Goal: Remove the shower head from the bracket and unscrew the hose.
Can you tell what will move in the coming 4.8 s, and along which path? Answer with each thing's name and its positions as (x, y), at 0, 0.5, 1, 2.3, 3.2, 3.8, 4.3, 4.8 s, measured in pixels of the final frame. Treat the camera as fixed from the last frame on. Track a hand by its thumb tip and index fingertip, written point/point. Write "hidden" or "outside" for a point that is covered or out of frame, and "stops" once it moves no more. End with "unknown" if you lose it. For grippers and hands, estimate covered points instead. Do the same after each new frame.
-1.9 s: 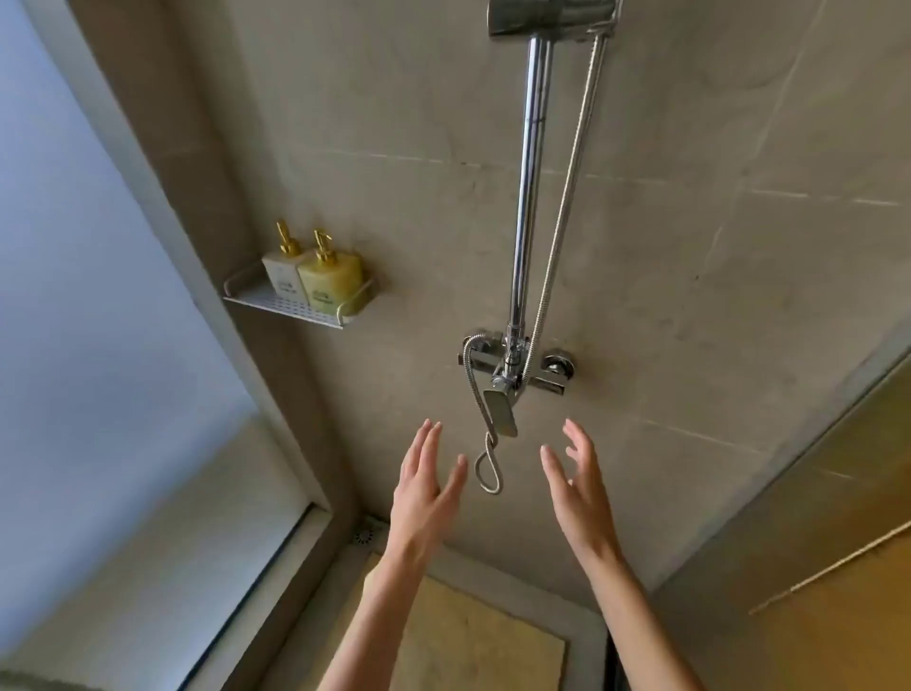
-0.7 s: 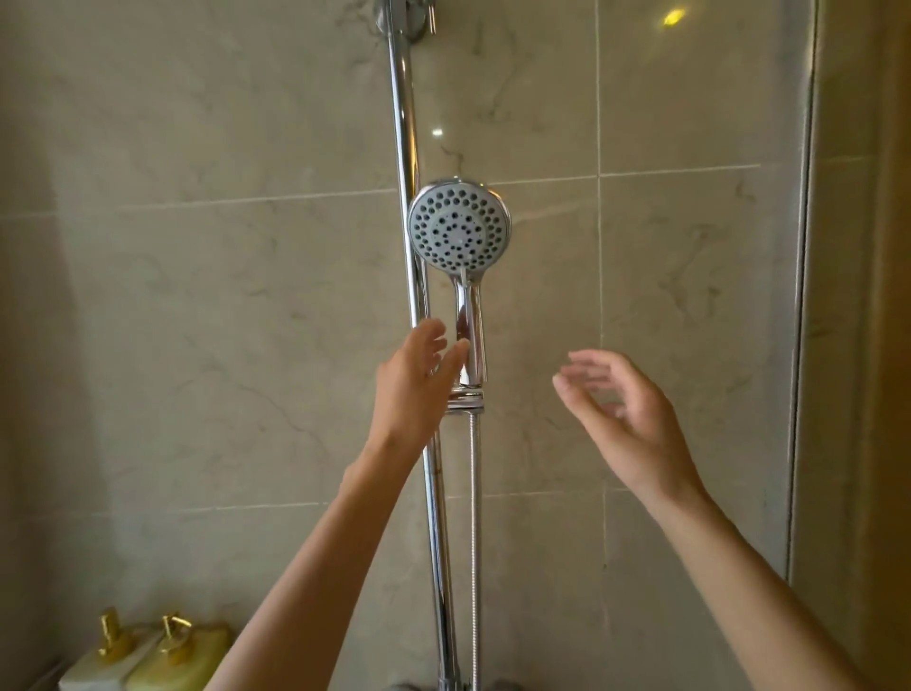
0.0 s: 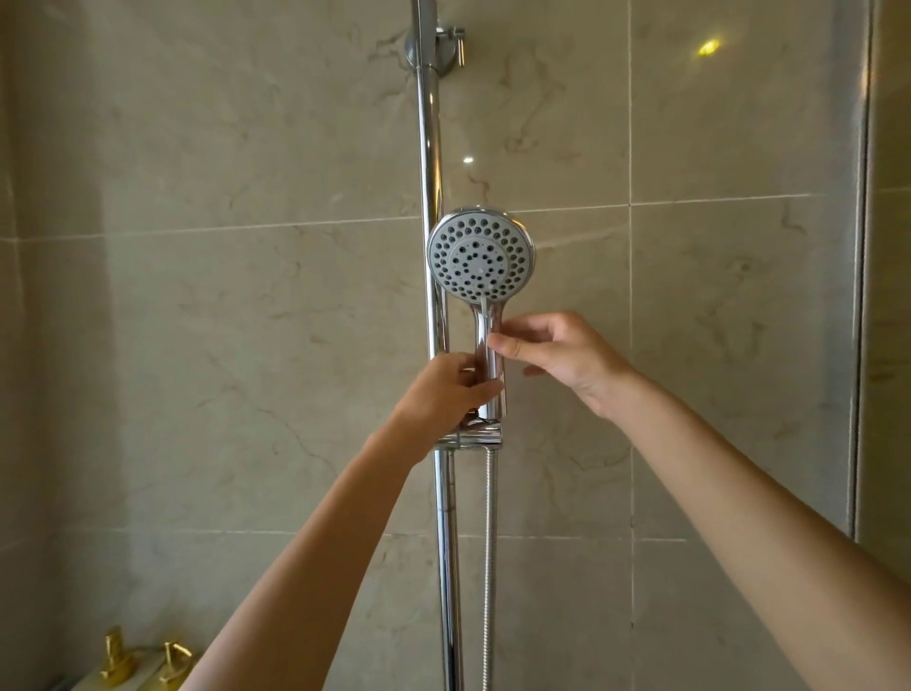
chrome handheld shower head: (485, 295) (493, 286) (569, 280) (549, 659) outside outside outside outside
flexible metal shower hose: (490, 570) (488, 572) (563, 598) outside outside outside outside outside
left hand: (499, 385)/(494, 387) (497, 369)/(491, 386) (571, 371)/(566, 383) outside outside outside outside outside
right hand: (488, 341)/(489, 334) (486, 338)/(480, 334) (559, 331)/(552, 331) outside outside outside outside outside

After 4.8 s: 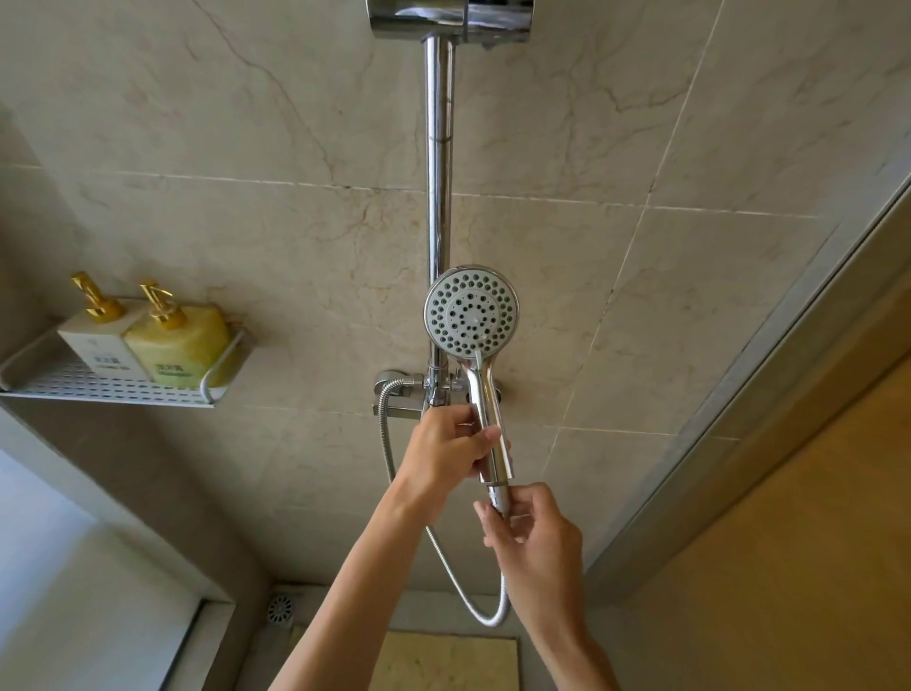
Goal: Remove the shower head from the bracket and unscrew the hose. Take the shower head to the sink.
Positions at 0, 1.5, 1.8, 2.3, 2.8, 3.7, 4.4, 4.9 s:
chrome handheld shower head: (477, 353) (490, 368) (480, 364) (461, 364) (445, 359) (441, 337) (426, 299) (419, 228)
flexible metal shower hose: (495, 620) (493, 613) (501, 621) (486, 643) (476, 631) (497, 632) (534, 484) (556, 347)
left hand: (492, 432)/(496, 437) (503, 454)/(505, 460) (499, 450)/(500, 450) (482, 448)/(482, 450) (477, 437)/(476, 442) (473, 411)/(472, 426) (454, 376)/(454, 386) (454, 315)/(447, 329)
right hand: (478, 504)/(494, 505) (510, 519)/(471, 521) (486, 524)/(496, 532) (489, 513)/(458, 522) (479, 508)/(488, 509) (496, 508)/(504, 500) (641, 269)/(638, 250) outside

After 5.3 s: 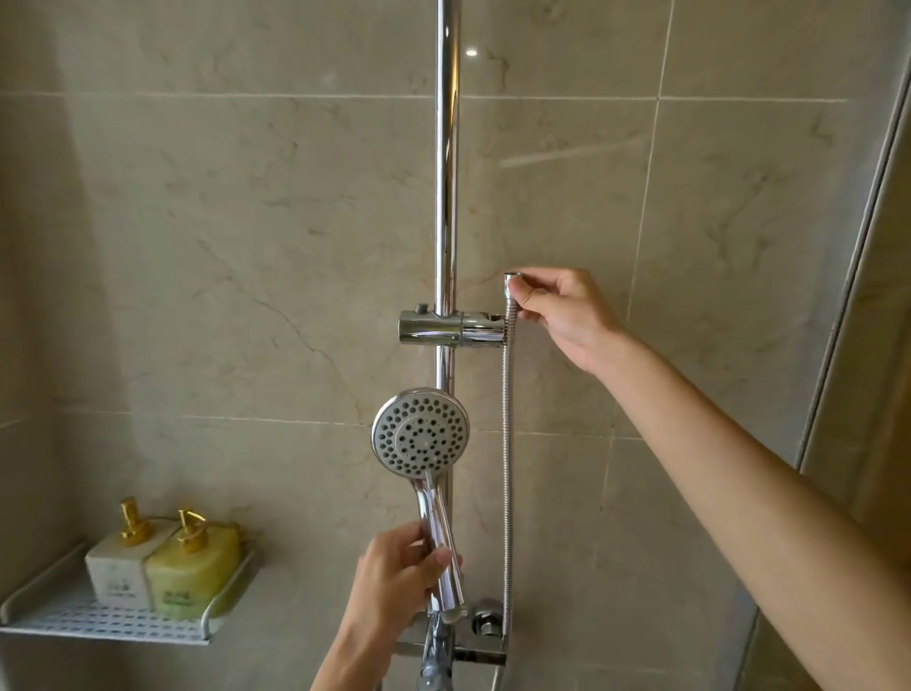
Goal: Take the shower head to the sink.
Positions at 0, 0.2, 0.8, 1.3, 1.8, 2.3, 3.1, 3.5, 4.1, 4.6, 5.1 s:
chrome handheld shower head: (426, 472) (424, 470) (430, 480) (459, 471) (511, 498) (533, 568) outside outside outside hidden hidden
flexible metal shower hose: (508, 506) (495, 503) (498, 521) (503, 585) (503, 585) (503, 585) (503, 585) (503, 585) hidden hidden hidden
left hand: (446, 558)/(453, 556) (444, 553)/(451, 554) (448, 563)/(448, 570) (476, 551)/(462, 568) (522, 583)/(533, 581) (558, 677)/outside outside outside outside unknown
right hand: (509, 287)/(502, 277) (493, 275)/(487, 275) (489, 316)/(481, 308) (517, 375)/(537, 343) (502, 541)/(496, 534) (527, 615)/(520, 611) outside outside outside unknown

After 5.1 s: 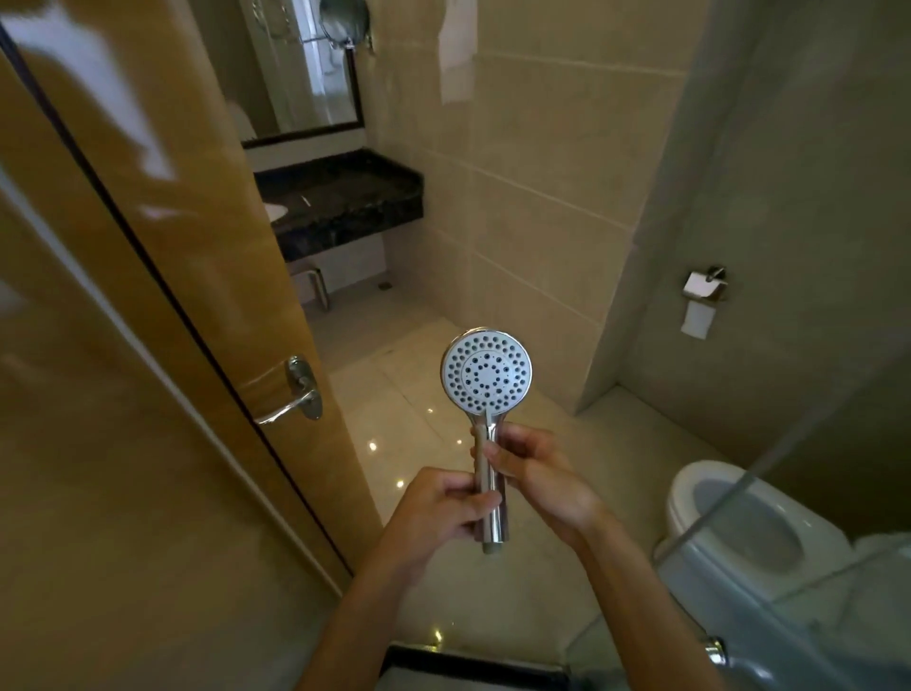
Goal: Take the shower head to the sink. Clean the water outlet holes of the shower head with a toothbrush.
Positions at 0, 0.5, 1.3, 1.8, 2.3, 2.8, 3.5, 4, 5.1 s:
chrome handheld shower head: (487, 410) (510, 328) (465, 213) (432, 170) (368, 147) (310, 132) (257, 133) (223, 148) (235, 197)
left hand: (503, 492)/(506, 496) (520, 387)/(519, 390) (471, 251)/(474, 256) (444, 197)/(445, 203) (383, 171)/(386, 172) (325, 153)/(328, 154) (273, 148)/(275, 148) (234, 163)/(237, 162) (245, 201)/(247, 203)
right hand: (484, 443)/(477, 450) (506, 354)/(498, 357) (463, 233)/(457, 224) (434, 186)/(430, 184) (373, 159)/(368, 157) (314, 140)/(310, 137) (261, 136)/(257, 136) (225, 151)/(222, 151) (299, 198)/(301, 197)

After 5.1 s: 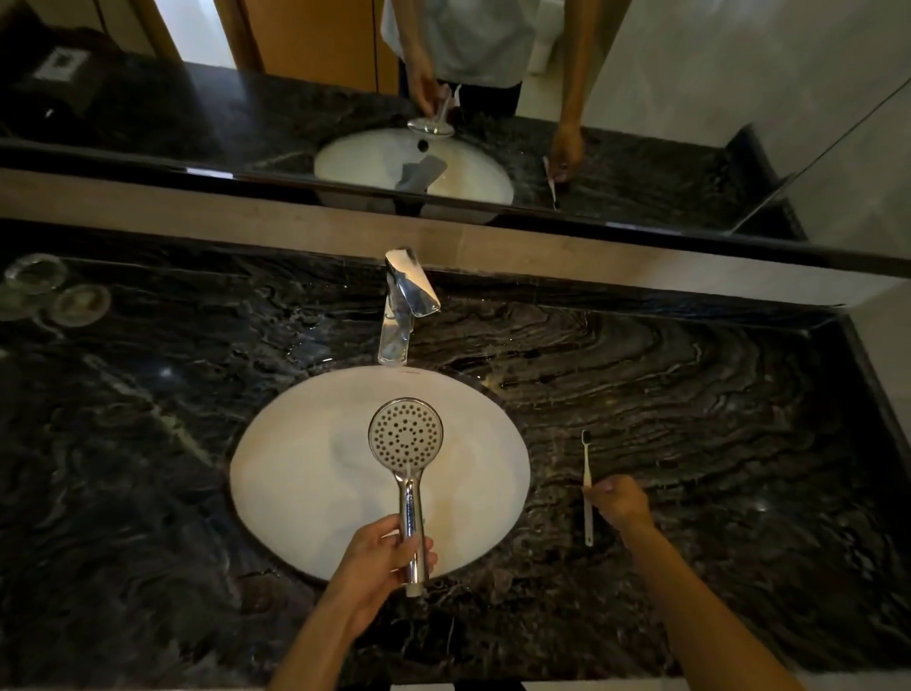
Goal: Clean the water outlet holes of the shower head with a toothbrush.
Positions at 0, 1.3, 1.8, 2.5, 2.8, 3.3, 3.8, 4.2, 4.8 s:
chrome handheld shower head: (408, 467) (421, 471) (398, 475) (394, 480) (394, 484) (393, 476) (383, 478) (380, 474) (376, 471)
white toothbrush: (588, 484) (456, 425) (426, 453) (417, 442) (413, 441) (427, 435) (409, 459) (395, 483) (411, 463)
left hand: (421, 542)/(424, 533) (430, 544)/(435, 539) (414, 541)/(421, 540) (407, 547)/(410, 541) (407, 553)/(411, 548) (404, 539)/(409, 539) (403, 546)/(407, 542) (397, 540)/(404, 539) (390, 536)/(396, 538)
right hand: (581, 491)/(589, 504) (462, 432)/(465, 457) (432, 454)/(454, 479) (422, 442)/(446, 468) (418, 444)/(443, 475) (427, 438)/(453, 469) (413, 459)/(444, 483) (402, 476)/(439, 500) (413, 461)/(444, 486)

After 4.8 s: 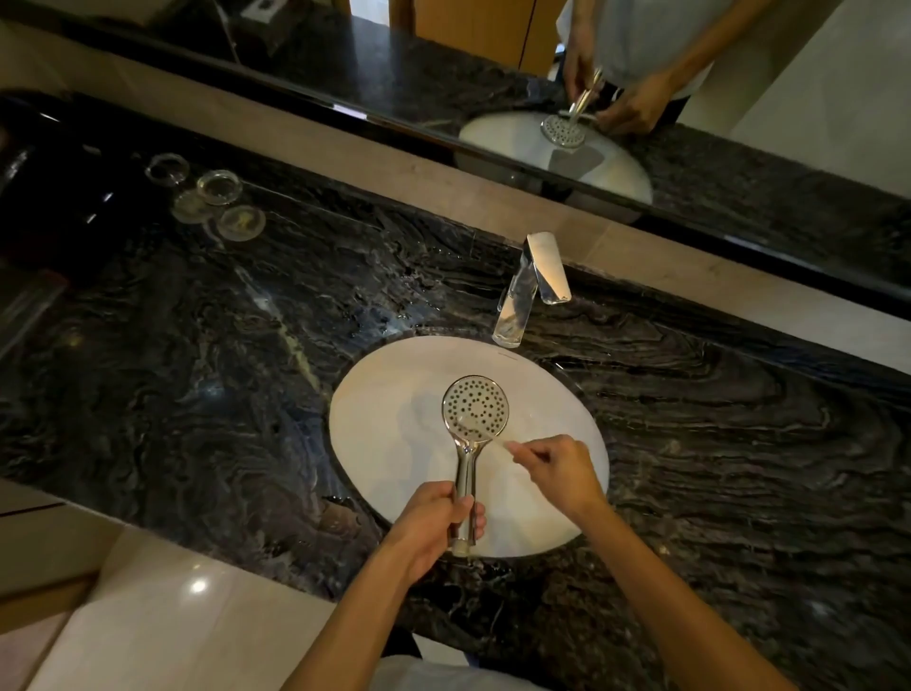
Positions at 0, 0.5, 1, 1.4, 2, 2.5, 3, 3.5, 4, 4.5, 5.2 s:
chrome handheld shower head: (470, 440) (461, 451) (451, 448) (452, 451) (462, 455) (461, 467) (465, 479) (463, 466) stops
white toothbrush: (500, 443) (517, 419) (479, 464) (489, 468) (516, 438) (484, 462) (508, 424) (489, 431) (482, 449) (488, 421) (485, 450)
left hand: (470, 505)/(477, 508) (461, 519)/(469, 520) (456, 516)/(464, 513) (459, 519)/(468, 518) (467, 524)/(478, 524) (465, 537)/(474, 536) (463, 545)/(473, 549) (463, 530)/(472, 536) (456, 533)/(467, 538) stops
right hand: (507, 441)/(529, 474) (528, 424)/(538, 453) (490, 464)/(507, 496) (501, 469)/(511, 495) (527, 446)/(525, 471) (493, 462)/(517, 493) (513, 424)/(545, 461) (496, 429)/(529, 465) (491, 445)/(530, 475) (494, 419)/(527, 454) (493, 446)/(534, 473)

